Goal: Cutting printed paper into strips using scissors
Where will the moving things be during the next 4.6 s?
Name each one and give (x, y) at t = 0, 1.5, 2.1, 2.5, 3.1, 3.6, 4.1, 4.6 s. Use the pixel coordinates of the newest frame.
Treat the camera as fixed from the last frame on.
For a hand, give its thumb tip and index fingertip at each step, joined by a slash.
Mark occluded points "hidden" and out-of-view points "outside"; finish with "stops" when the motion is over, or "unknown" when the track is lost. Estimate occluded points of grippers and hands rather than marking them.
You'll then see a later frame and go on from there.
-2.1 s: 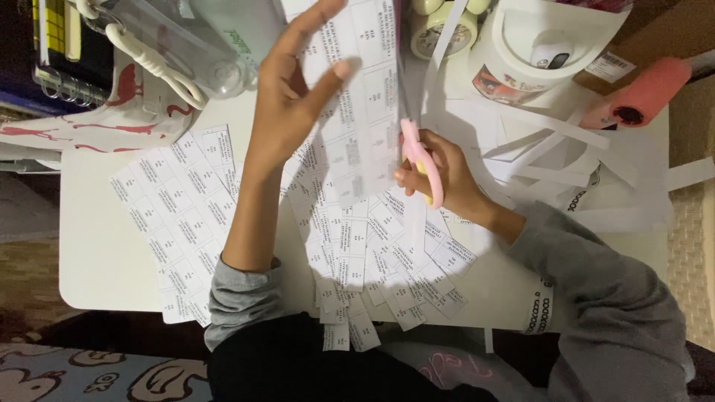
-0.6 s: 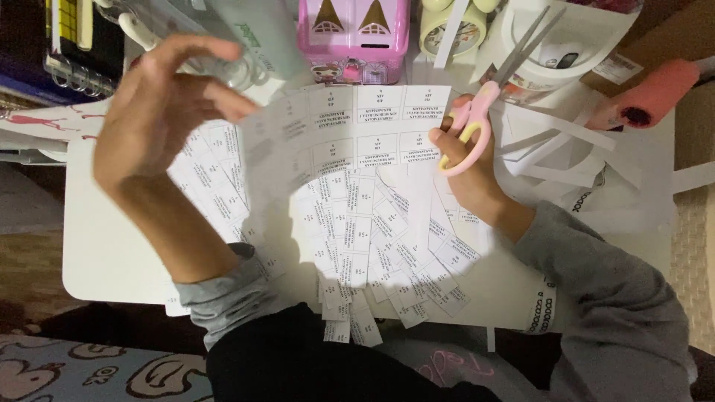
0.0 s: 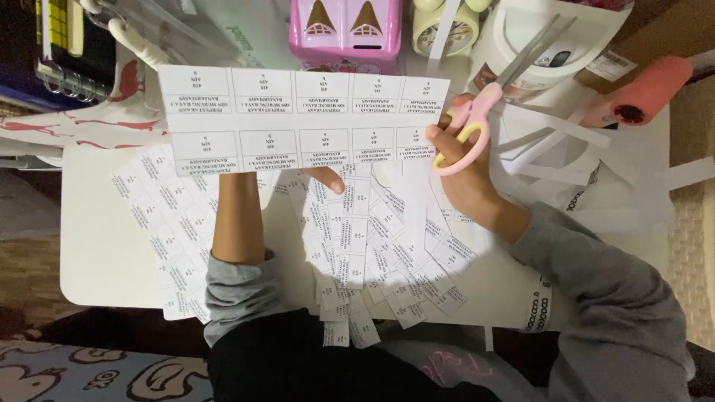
pink and yellow scissors: (487, 98) (395, 151) (399, 143) (399, 141) (400, 141) (403, 140) stops
printed label sheet: (302, 118) (350, 40) (358, 44) (356, 45) (358, 45) (368, 48) (373, 48) (376, 49)
left hand: (343, 138)/(352, 130) (320, 48)/outside (344, 60)/(335, 3) (338, 58)/(331, 3) (340, 58)/(332, 5) (348, 59)/(342, 6) (351, 62)/(345, 6) (356, 60)/(347, 8)
right hand: (424, 131)/(453, 109) (405, 179)/(382, 168) (404, 172)/(389, 157) (406, 172)/(392, 155) stops

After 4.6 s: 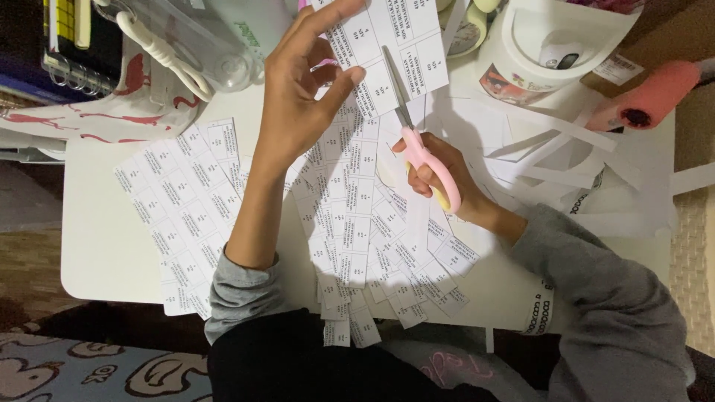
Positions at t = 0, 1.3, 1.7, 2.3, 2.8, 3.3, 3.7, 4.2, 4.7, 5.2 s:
pink and yellow scissors: (411, 137) (410, 137) (410, 141) (420, 140) (421, 141) (419, 148) (424, 146) (423, 144) (418, 153) (425, 148)
printed label sheet: (385, 49) (380, 51) (377, 50) (405, 59) (404, 60) (396, 68) (400, 74) (400, 74) (394, 79) (404, 86)
left hand: (365, 60)/(358, 7) (364, 61)/(357, 7) (364, 60)/(358, 8) (396, 82)/(393, 24) (395, 83)/(390, 23) (389, 82)/(382, 17) (402, 91)/(400, 28) (403, 94)/(400, 26) (385, 77)/(380, 12) (408, 95)/(402, 29)
right hand: (412, 168)/(399, 153) (408, 167)/(403, 160) (408, 172)/(402, 160) (415, 167)/(407, 158) (417, 166)/(402, 153) (412, 175)/(406, 166) (419, 177)/(405, 154) (414, 174)/(401, 154) (412, 182)/(402, 165) (419, 178)/(408, 157)

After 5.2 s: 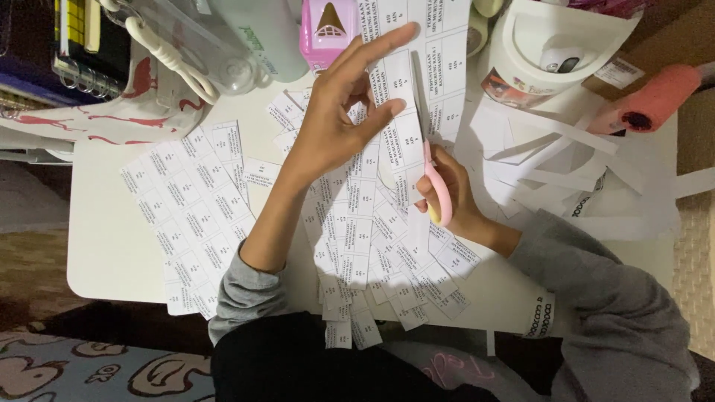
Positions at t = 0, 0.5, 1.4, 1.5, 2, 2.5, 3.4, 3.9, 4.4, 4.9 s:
pink and yellow scissors: (427, 151) (426, 150) (430, 149) (429, 148) (429, 148) (424, 149) (437, 140) (437, 140) (451, 135) (450, 132)
printed label sheet: (404, 89) (404, 89) (405, 96) (404, 96) (404, 95) (396, 111) (417, 107) (417, 104) (429, 122) (427, 122)
left hand: (409, 98)/(403, 34) (407, 100)/(404, 34) (410, 104)/(414, 42) (412, 105)/(413, 41) (410, 104)/(411, 39) (396, 83)/(397, 24) (421, 109)/(425, 50) (422, 112)/(423, 52) (435, 132)/(439, 68) (433, 131)/(439, 66)
right hand: (420, 180)/(410, 160) (413, 178)/(408, 157) (426, 177)/(410, 159) (425, 177)/(408, 159) (422, 177)/(408, 148) (418, 179)/(411, 167) (429, 166)/(415, 147) (424, 166)/(417, 156) (440, 162)/(429, 144) (437, 161)/(428, 147)

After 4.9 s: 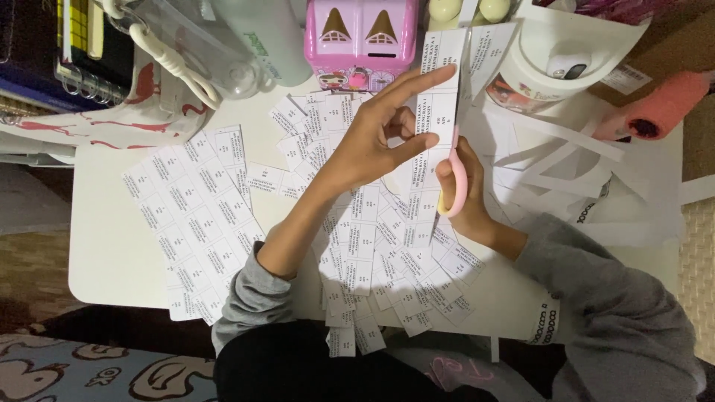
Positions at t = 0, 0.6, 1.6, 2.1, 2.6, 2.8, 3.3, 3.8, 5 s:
pink and yellow scissors: (456, 137) (450, 138) (458, 122) (460, 125) (416, 175) (410, 177) (413, 168) (426, 152) (429, 150)
printed label strip: (488, 54) (471, 55) (449, 68) (403, 61) (345, 52) (316, 47) (367, 52) (398, 56) (408, 73)
left hand: (440, 137)/(447, 72) (434, 135)/(441, 73) (411, 47)/(444, 22) unknown
right hand: (444, 167)/(433, 151) (436, 162)/(429, 156) (456, 141)/(432, 139) (461, 150)/(434, 140) (436, 207)/(395, 189) (431, 209)/(388, 193) (426, 196)/(393, 183) (432, 176)/(405, 168) (432, 178)/(408, 166)

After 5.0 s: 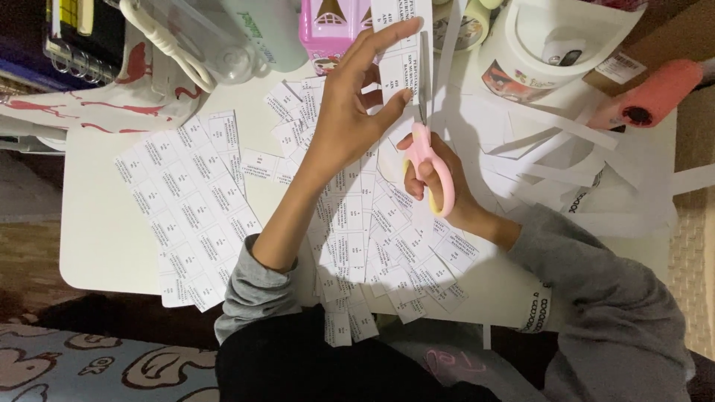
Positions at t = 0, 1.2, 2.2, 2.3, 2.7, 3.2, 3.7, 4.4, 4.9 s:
pink and yellow scissors: (421, 135) (409, 146) (423, 140) (422, 140) (420, 146) (428, 145) (427, 145) (430, 164) (429, 166)
printed label strip: (400, 54) (375, 56) (399, 66) (398, 67) (390, 80) (403, 79) (402, 78) (400, 107) (399, 109)
left hand: (403, 93)/(414, 25) (374, 46)/outside (406, 75)/(402, 18) (405, 75)/(402, 18) (395, 63)/(392, 6) (415, 86)/(414, 26) (415, 86)/(410, 24) stops
right hand: (423, 162)/(401, 152) (407, 177)/(396, 166) (415, 164)/(405, 160) (414, 163)/(406, 162) (409, 168)/(402, 159) (413, 164)/(413, 164) (410, 166)/(412, 168) (407, 172)/(405, 158) (408, 171)/(407, 161)

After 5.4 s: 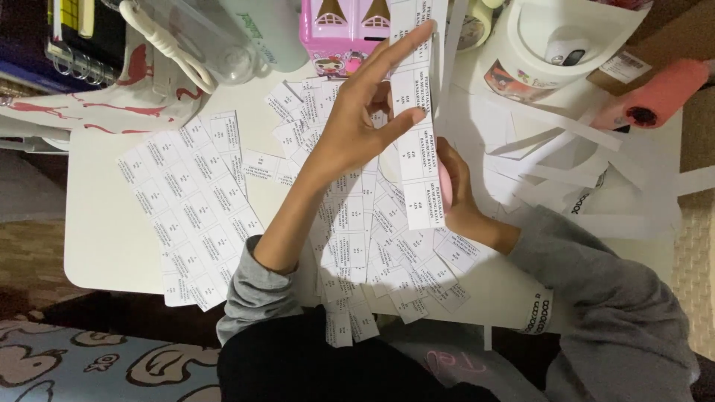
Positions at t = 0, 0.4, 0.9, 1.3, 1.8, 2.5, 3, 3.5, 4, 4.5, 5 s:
pink and yellow scissors: (442, 173) (439, 169) (446, 168) (445, 168) (427, 150) (435, 167) (445, 165) (441, 161) (449, 135) (438, 122) (429, 120)
printed label strip: (416, 125) (413, 127) (425, 121) (424, 121) (403, 134) (408, 136) (422, 151) (419, 149) (425, 179) (385, 138) (344, 199)
left hand: (429, 111)/(421, 31) (425, 108)/(418, 30) (436, 135)/(433, 49) (435, 136)/(431, 51) (400, 81)/(396, 33) (407, 88)/(406, 41) (425, 107)/(428, 59) (422, 106)/(427, 59) (428, 125)/(440, 77) (395, 115)/(405, 67) (216, 176)/(181, 143)
right hand: (420, 162)/(418, 163) (416, 165)/(411, 155) (428, 156)/(422, 157) (423, 157)/(420, 155) (413, 164)/(409, 165) (421, 157)/(410, 158) (429, 151)/(423, 155) (419, 156)/(418, 155) (444, 139)/(441, 158) (428, 144)/(422, 145) (418, 137)/(411, 132)

